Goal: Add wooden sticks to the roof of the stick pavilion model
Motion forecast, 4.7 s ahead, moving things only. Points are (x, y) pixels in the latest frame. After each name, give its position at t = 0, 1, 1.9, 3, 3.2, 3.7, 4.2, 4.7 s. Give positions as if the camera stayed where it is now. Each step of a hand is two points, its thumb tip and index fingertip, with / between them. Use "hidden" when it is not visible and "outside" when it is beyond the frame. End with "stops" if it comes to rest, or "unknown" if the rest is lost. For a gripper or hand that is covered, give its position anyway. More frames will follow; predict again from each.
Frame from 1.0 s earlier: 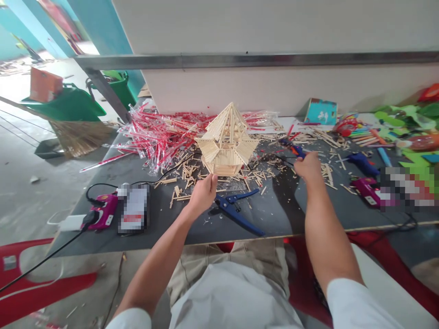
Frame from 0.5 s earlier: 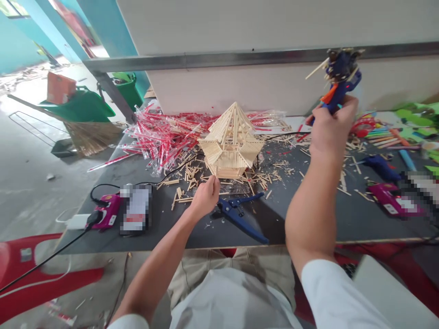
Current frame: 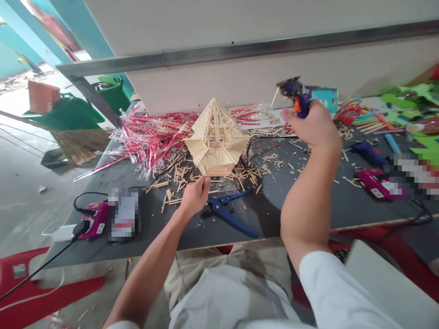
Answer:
blue hot glue gun with orange trigger: (296, 95) (284, 119) (268, 94) (247, 103) (244, 106) (259, 96) (256, 99) (250, 103)
short wooden stick: hidden hidden hidden (218, 146) (214, 152) (185, 132) (158, 113) (176, 121)
left hand: (209, 180)/(204, 190) (211, 182)/(208, 191) (212, 183)/(208, 191) (223, 163)/(218, 156) (221, 153)/(227, 155) (173, 175)/(167, 179) (164, 111)/(171, 119) (177, 126)/(180, 130)
right hand: (287, 113)/(296, 111) (282, 135)/(285, 130) (260, 115)/(268, 101) (246, 127)/(249, 117) (242, 129)/(248, 119) (255, 113)/(262, 107) (254, 115)/(256, 104) (252, 118)/(246, 104)

